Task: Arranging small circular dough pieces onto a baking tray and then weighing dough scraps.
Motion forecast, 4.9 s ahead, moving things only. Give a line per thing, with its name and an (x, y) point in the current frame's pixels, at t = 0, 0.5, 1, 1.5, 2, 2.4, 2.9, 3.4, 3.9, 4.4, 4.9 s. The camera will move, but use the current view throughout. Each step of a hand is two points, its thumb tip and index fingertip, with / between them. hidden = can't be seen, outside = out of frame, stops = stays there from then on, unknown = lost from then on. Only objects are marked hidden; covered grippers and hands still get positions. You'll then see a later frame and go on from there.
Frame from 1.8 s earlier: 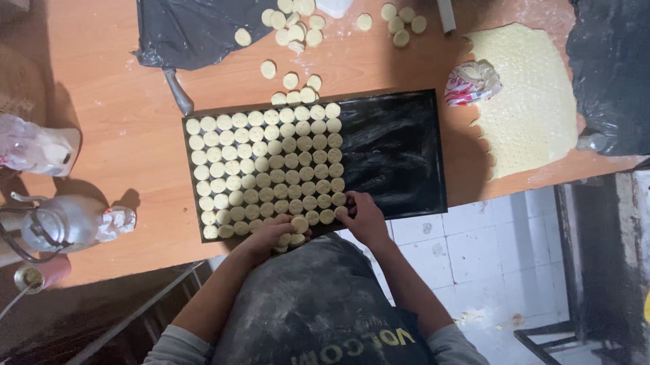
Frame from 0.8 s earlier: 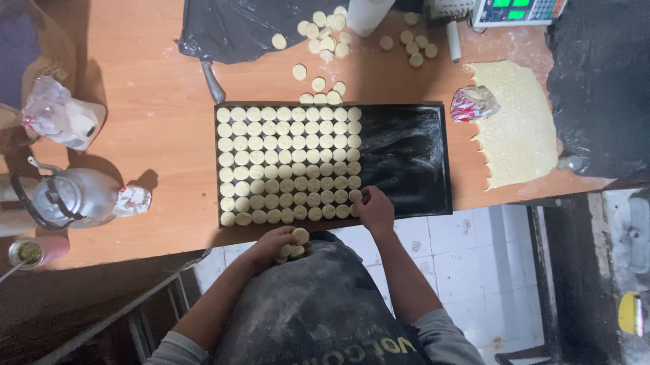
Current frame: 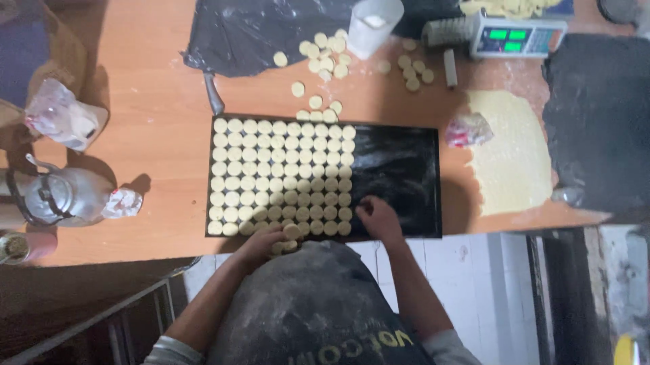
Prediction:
round dough piece: (291, 231) (335, 212) (361, 196) (381, 133) (377, 123) (378, 113) stops
round dough piece: hidden hidden hidden (355, 198) (351, 184) (363, 165) (374, 140) (374, 129) stops
round dough piece: hidden hidden hidden hidden hidden (342, 172) (349, 176) (355, 168) (373, 148) (373, 133) (373, 133)
round dough piece: hidden hidden hidden hidden hidden hidden hidden hidden (351, 176) (356, 167) (369, 158)
left hand: (286, 238)/(291, 236) (317, 228)/(325, 223) (346, 222)/(347, 217) (340, 234)/(348, 231) (336, 210)/(341, 211) (333, 209)/(340, 205) (335, 213)/(339, 205) (345, 209)/(334, 198) (342, 207)/(339, 198) (342, 203)/(335, 190) (332, 208)/(334, 200)
right hand: (358, 207)/(365, 199) (359, 222)/(363, 210) (348, 220)/(348, 211) (372, 156)/(379, 151) (367, 153)/(372, 143) (350, 193)/(352, 187) (366, 169)/(373, 155) (343, 206)/(342, 206) (367, 168)/(371, 165) (347, 189)/(349, 183) (362, 192)/(367, 178)

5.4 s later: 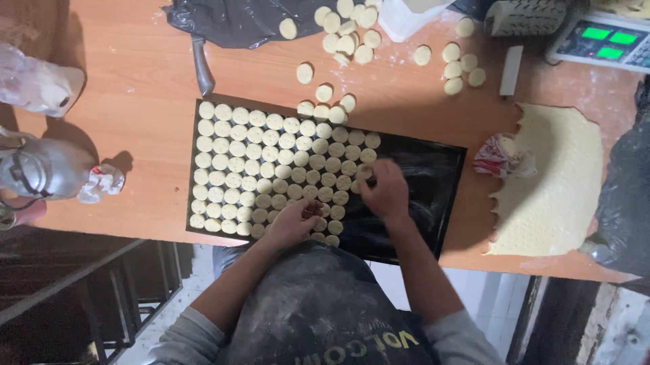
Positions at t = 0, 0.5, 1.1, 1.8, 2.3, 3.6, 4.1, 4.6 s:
round dough piece: (347, 102) (349, 110) (350, 119) (359, 203) (353, 192) stops
round dough piece: (337, 115) hidden hidden (307, 204) (321, 220) (356, 206) stops
round dough piece: hidden hidden hidden (295, 208) (304, 218) (346, 222) (348, 218) (358, 220)
left hand: (317, 218)/(321, 207) (314, 216)/(315, 203) (313, 208)/(318, 204) (309, 203)/(312, 194) (320, 223)/(321, 210) (313, 227)/(314, 213) (314, 219)/(315, 209) (312, 216)/(311, 206)
right hand: (359, 178)/(367, 168) (328, 118)/(342, 100) (336, 126)/(345, 119) (354, 206)/(361, 197) (349, 200)/(358, 190) (342, 221)/(349, 210) (347, 208)/(363, 205) (318, 101)/(341, 92)

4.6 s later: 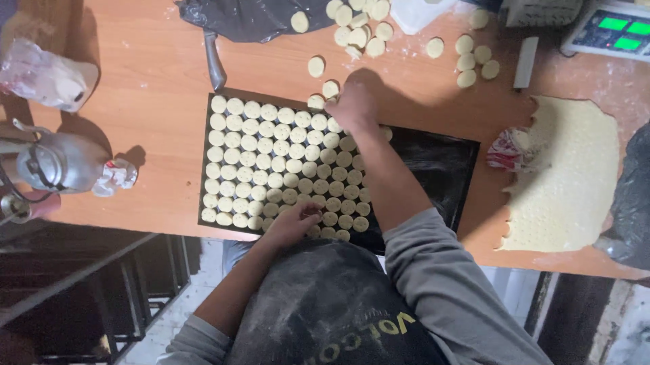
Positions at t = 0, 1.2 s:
round dough piece: (331, 103) (364, 238)
right hand: (325, 103)/(349, 94) (366, 234)/(373, 225)

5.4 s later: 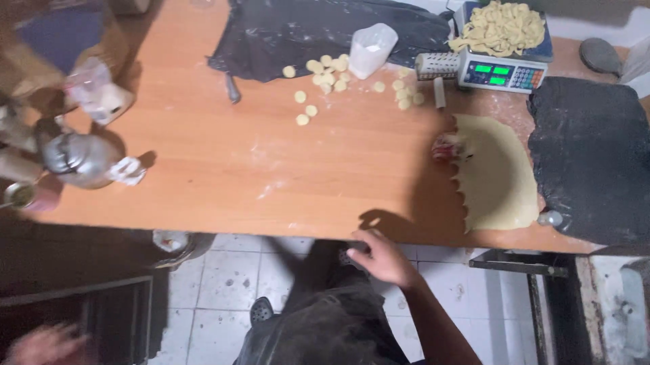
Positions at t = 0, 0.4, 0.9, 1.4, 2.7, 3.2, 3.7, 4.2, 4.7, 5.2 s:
red and white wrapper: (450, 148) (449, 136) (400, 149) (365, 146) (394, 154) (433, 153) (463, 141) (630, 135) hidden hidden
left hand: (142, 328)/(148, 314) (330, 222)/(331, 212) (365, 183)/(356, 163) (318, 165)/(347, 173) (361, 193)/(360, 183) (397, 170)/(400, 170) (425, 187)/(432, 188) (424, 189)/(431, 189) (387, 195)/(391, 192) (334, 170)/(325, 157)
right hand: (349, 255)/(351, 238) (433, 159)/(447, 138) (374, 193)/(383, 184) (344, 189)/(356, 156) (387, 185)/(391, 167) (418, 181)/(420, 175) (447, 161)/(443, 160) (614, 157)/(622, 161) (420, 178)/(421, 172) (392, 123)/(412, 101)

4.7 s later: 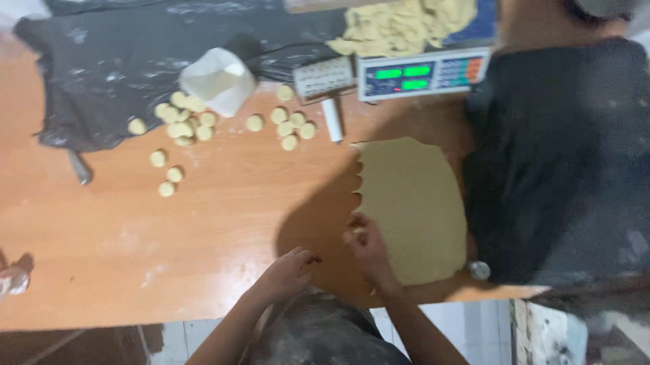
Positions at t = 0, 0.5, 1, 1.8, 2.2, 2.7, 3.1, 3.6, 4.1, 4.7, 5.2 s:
bunch of leftover dough pieces: (186, 118) (186, 118) (186, 118) (225, 161) (220, 163) (217, 195) (244, 200) (244, 194) (259, 197) (235, 229) (261, 234)
left hand: (308, 271)/(316, 259) (244, 234)/(229, 217) (235, 164)/(209, 138) (249, 188)/(237, 167) (243, 170)/(224, 146) (225, 204)/(219, 187) (225, 208)/(199, 168) (264, 203)/(249, 177) (261, 175)/(264, 181) (240, 241)/(226, 213) (256, 229)/(255, 224)
right hand: (353, 232)/(357, 217) (310, 156)/(329, 126) (306, 150)/(324, 129) (245, 160)/(259, 142) (251, 171)/(255, 153) (247, 212)/(231, 184) (303, 247)/(312, 197) (262, 223)/(259, 190) (265, 206)/(267, 189) (270, 258)/(267, 216) (287, 241)/(290, 240)

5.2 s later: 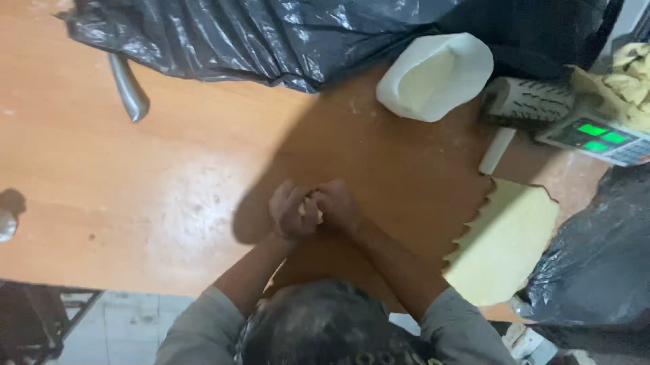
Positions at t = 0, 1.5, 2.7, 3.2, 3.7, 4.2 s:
bunch of leftover dough pieces: (311, 209) (320, 227) (337, 232) (342, 213) (348, 189) (385, 180)
left hand: (316, 209)/(312, 200) (320, 186)/(318, 188) (339, 197)/(332, 200) (328, 184)/(327, 181) (347, 192)/(339, 183) (362, 181)/(355, 164)
right hand: (314, 205)/(316, 204) (326, 197)/(331, 198) (337, 193)/(339, 193) (366, 196)/(365, 192) (361, 180)/(361, 181) (373, 192)/(371, 182)

